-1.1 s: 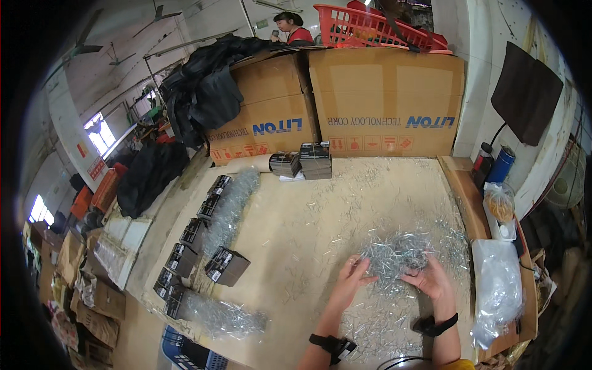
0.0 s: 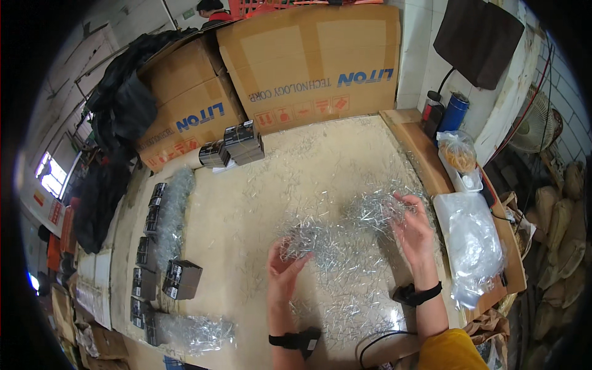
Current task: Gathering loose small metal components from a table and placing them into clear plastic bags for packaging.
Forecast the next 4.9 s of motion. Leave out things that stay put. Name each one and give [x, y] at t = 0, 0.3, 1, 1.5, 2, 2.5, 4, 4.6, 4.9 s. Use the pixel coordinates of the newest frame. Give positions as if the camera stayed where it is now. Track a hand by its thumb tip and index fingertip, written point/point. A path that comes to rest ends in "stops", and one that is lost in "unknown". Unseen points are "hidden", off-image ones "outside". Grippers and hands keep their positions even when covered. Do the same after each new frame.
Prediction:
large tangled clump of metal pins: [375, 212] [358, 235] [376, 218] [382, 221] [384, 219] [381, 190] stops
small bunch of metal pins: hidden hidden hidden hidden hidden hidden [356, 261] [367, 249] [375, 240]
left hand: [300, 260]/[288, 235] [310, 265]/[288, 238] [304, 251]/[299, 240] [294, 252]/[295, 238] [285, 247]/[276, 227] [346, 277]/[346, 258] [311, 267]/[313, 254] [316, 255]/[317, 255] [303, 249]/[304, 244]
right hand: [408, 211]/[407, 198] [399, 235]/[411, 202] [386, 222]/[396, 216] [404, 212]/[407, 218] [406, 205]/[408, 214] [370, 276]/[358, 250] [361, 272]/[361, 250] [373, 244]/[377, 233] [379, 238]/[386, 226]

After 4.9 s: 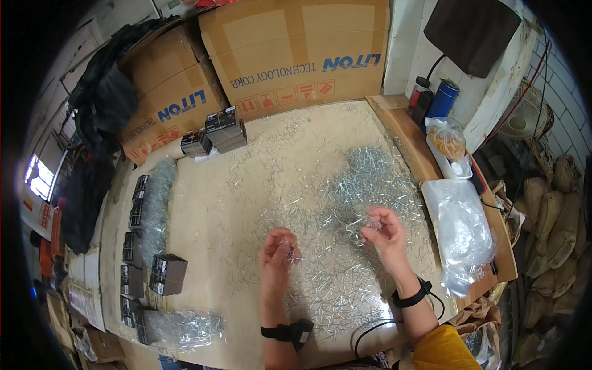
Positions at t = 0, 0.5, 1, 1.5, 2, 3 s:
small bunch of metal pins: [362, 228] [336, 252] [333, 247] [354, 239] [346, 241] hidden
left hand: [287, 239]/[288, 233] [336, 263]/[335, 242] [313, 244]/[317, 237] [306, 236]/[313, 239] [339, 252]/[334, 235] [330, 272]/[326, 246]
right hand: [365, 225]/[373, 213] [345, 248]/[338, 244] [335, 261]/[336, 240] [360, 227]/[356, 234] [349, 237]/[341, 238] [362, 263]/[361, 232]

